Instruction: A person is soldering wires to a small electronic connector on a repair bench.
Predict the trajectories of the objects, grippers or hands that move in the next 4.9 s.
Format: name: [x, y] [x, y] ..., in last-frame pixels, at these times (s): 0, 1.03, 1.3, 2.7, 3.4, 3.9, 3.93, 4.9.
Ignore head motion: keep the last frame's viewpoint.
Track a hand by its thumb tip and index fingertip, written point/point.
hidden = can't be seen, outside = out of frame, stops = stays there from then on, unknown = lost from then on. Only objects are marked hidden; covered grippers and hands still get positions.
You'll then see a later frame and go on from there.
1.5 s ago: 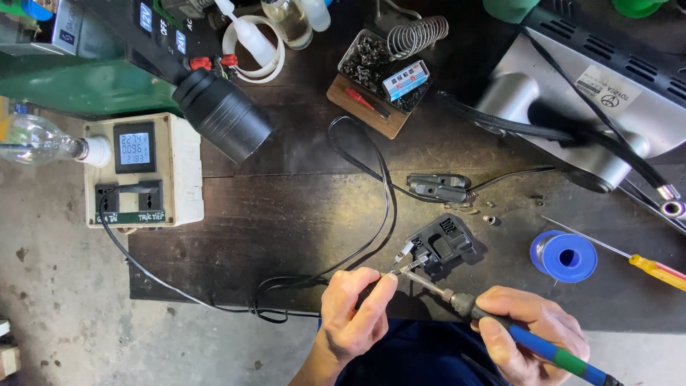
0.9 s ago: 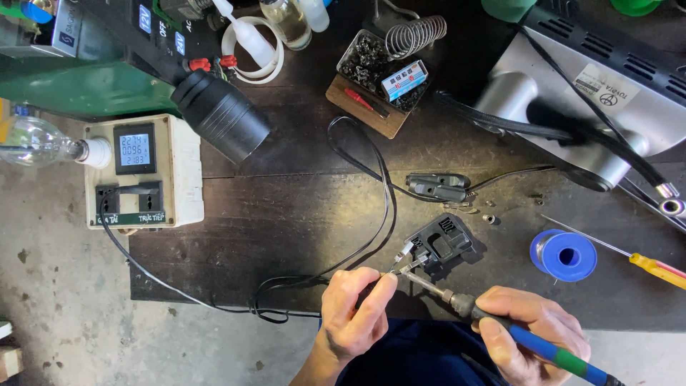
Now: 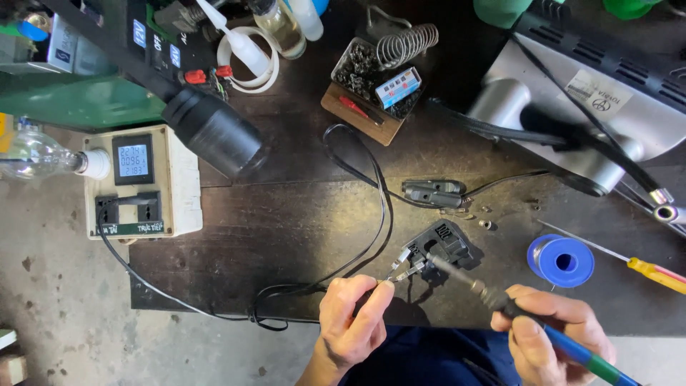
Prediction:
blue-handled soldering iron: [544, 331] [464, 138] [458, 137] [449, 116] [503, 138] [543, 350] [542, 350] [519, 334]
black power cord with inline switch: [388, 233] [372, 237] [374, 236] [372, 237] [374, 237] [380, 235] stops
left hand: [363, 287]/[388, 287] [357, 304]/[377, 300] [357, 300]/[379, 300] [349, 302]/[376, 297] [358, 300]/[377, 297] [358, 296]/[382, 291] stops
right hand: [526, 317]/[520, 301] [431, 118]/[440, 123] [430, 117]/[438, 124] [419, 109]/[421, 121] [456, 125]/[459, 126] [526, 336]/[518, 323] [521, 335]/[515, 324] [494, 321]/[496, 309]

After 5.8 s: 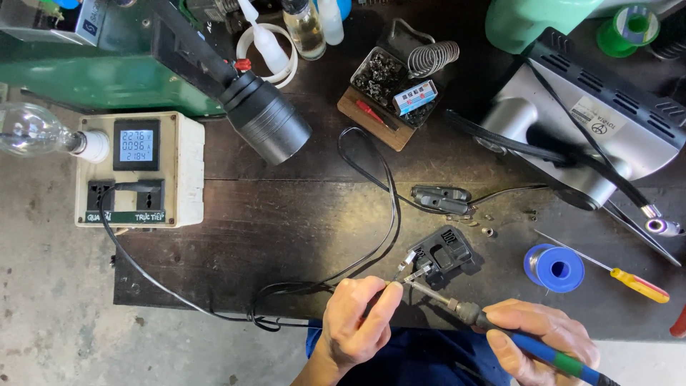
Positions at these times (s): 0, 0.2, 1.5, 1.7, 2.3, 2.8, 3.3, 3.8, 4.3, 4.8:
blue-handled soldering iron: [517, 338] [517, 339] [517, 342] [523, 343] [516, 339] [513, 337] [531, 341] [555, 341] [551, 339] [550, 338]
right hand: [491, 326]/[492, 315] [489, 328]/[491, 317] [490, 332]/[493, 317] [497, 333]/[500, 318] [490, 332]/[493, 316] [486, 331]/[489, 315] [506, 330]/[506, 318] [541, 337]/[537, 324] [537, 334]/[533, 318] [538, 333]/[533, 317]

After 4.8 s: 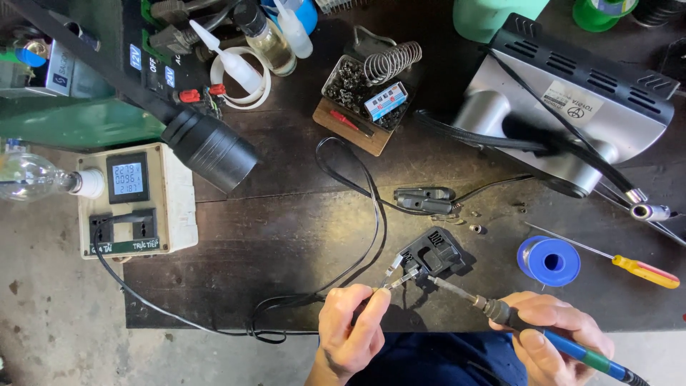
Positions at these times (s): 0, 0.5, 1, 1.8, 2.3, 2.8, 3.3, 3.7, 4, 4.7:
blue-handled soldering iron: [544, 336] [546, 334] [546, 333] [545, 330] [545, 331] [547, 333] [559, 343] [562, 346] [560, 345] [556, 347]
black power cord with inline switch: [383, 239] [382, 239] [382, 239] [383, 239] [382, 239] [384, 245] [402, 245] [409, 245] stops
left hand: [362, 296]/[385, 293] [365, 297]/[385, 292] [364, 296]/[385, 292] [365, 291]/[386, 291] [369, 290]/[385, 288] [387, 286]/[392, 288] [404, 288]/[398, 283] [404, 288]/[405, 284] [408, 286]/[407, 283] [413, 293]/[409, 291]
right hand: [531, 331]/[526, 315] [530, 329]/[527, 313] [530, 327]/[530, 313] [530, 324]/[530, 309] [529, 324]/[526, 307] [525, 327]/[532, 307] [536, 337]/[539, 316] stops

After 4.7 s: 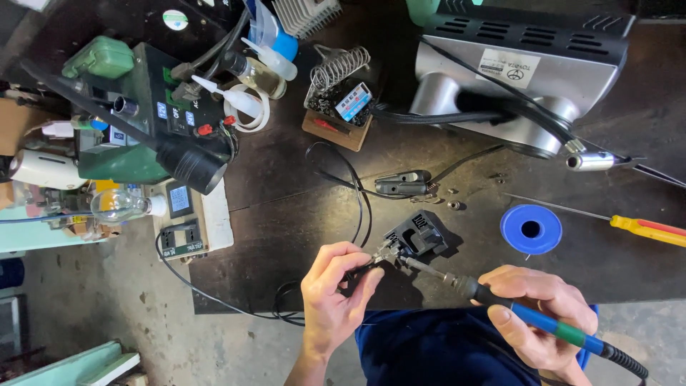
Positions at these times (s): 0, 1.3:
black power cord with inline switch: [370, 227] [325, 236]
small black connector housing: [415, 237] [371, 259]
left hand: [377, 267]/[370, 265] [344, 291]/[327, 269]

